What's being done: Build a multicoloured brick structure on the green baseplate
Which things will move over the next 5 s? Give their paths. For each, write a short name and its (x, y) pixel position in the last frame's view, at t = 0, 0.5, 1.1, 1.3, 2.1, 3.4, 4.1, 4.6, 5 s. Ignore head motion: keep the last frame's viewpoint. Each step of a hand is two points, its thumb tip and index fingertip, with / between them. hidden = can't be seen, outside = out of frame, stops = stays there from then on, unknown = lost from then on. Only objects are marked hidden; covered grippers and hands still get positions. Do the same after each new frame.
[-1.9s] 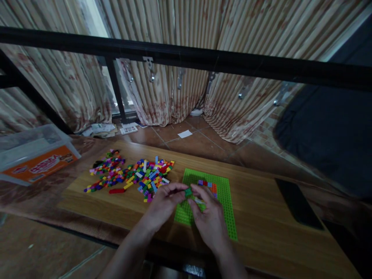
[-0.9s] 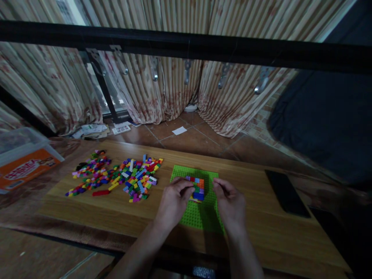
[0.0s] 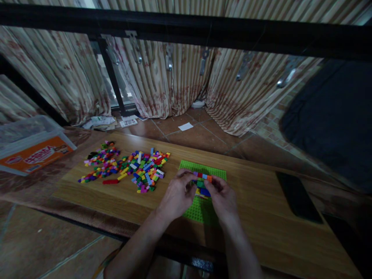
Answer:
dark green brick: (199, 184) (199, 185) (200, 186) (201, 186) (201, 185) hidden (191, 187) stops
left hand: (195, 186)/(202, 181) (196, 187)/(202, 183) (196, 187)/(201, 185) (196, 188)/(201, 184) (196, 186)/(201, 184) (200, 184)/(192, 174) (33, 175)/(84, 154) outside outside
right hand: (206, 180)/(209, 176) (205, 179)/(208, 177) (205, 180)/(209, 177) (205, 180)/(209, 177) (208, 177)/(209, 177) (204, 183)/(207, 177) (106, 232)/(107, 234) unknown

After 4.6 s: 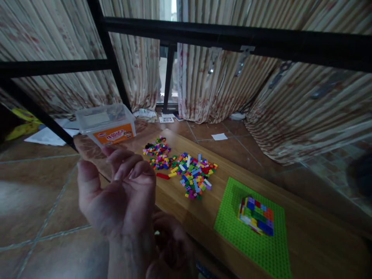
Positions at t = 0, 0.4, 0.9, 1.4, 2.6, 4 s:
small black brick: hidden hidden hidden hidden (239, 198) (249, 210)
left hand: (78, 160)/(105, 150) (90, 160)/(107, 150) (157, 157)/(158, 154) (156, 158)/(158, 153) (215, 177)/(214, 175) (248, 221)/(248, 208)

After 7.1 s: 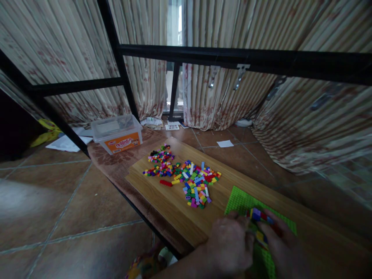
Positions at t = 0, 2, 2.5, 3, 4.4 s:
small light blue brick: hidden hidden (216, 200) (254, 221) hidden
left hand: (252, 237)/(252, 223) (190, 190)/(195, 191) (216, 203)/(220, 200) (251, 221)/(260, 226) (256, 227)/(255, 221)

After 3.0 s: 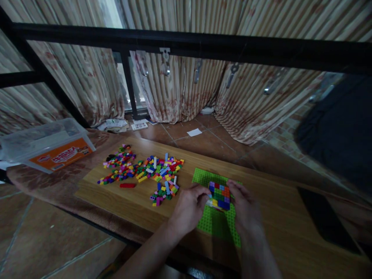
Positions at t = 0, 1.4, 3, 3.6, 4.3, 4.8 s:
small pinkish brick: hidden hidden hidden hidden (193, 191) (212, 194)
left hand: (206, 196)/(213, 198) (212, 199)/(211, 195) (152, 187)/(152, 187) (160, 191)/(166, 191) (192, 193)/(197, 193) (211, 195)/(213, 196)
right hand: (229, 183)/(228, 182) (217, 193)/(221, 184) (219, 189)/(222, 184) (219, 188)/(222, 185) (222, 186)/(224, 183) (223, 188)/(224, 183)

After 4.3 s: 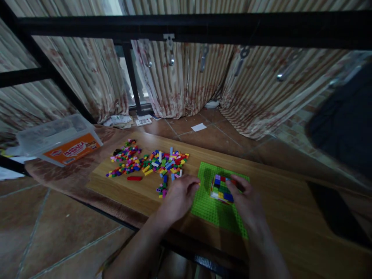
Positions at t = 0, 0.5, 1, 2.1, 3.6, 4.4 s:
small pinkish brick: (199, 184) (217, 187) hidden hidden hidden hidden
left hand: (197, 185)/(202, 185) (216, 188)/(219, 189) (218, 187)/(218, 189) (223, 185)/(216, 186) (140, 156)/(142, 160) (134, 157)/(137, 161)
right hand: (228, 179)/(229, 176) (229, 181)/(230, 177) (227, 183)/(229, 176) (222, 185)/(227, 175) (168, 200)/(163, 191) (174, 186)/(172, 183)

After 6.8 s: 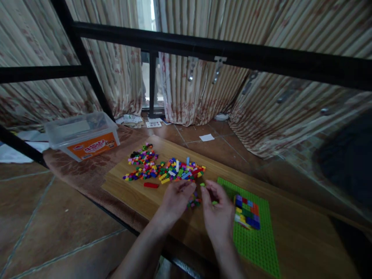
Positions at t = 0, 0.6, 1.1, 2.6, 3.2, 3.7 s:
small lime green brick: (202, 185) (229, 214) (252, 214) (237, 208) stops
left hand: (198, 183)/(196, 190) (228, 207)/(223, 216) (232, 208)/(229, 214) (236, 230)/(237, 211) (232, 234)/(232, 209) (228, 218)/(231, 210)
right hand: (204, 189)/(204, 182) (225, 215)/(219, 205) (250, 218)/(246, 210) (240, 208)/(249, 198) (239, 207)/(252, 197) (269, 207)/(270, 201)

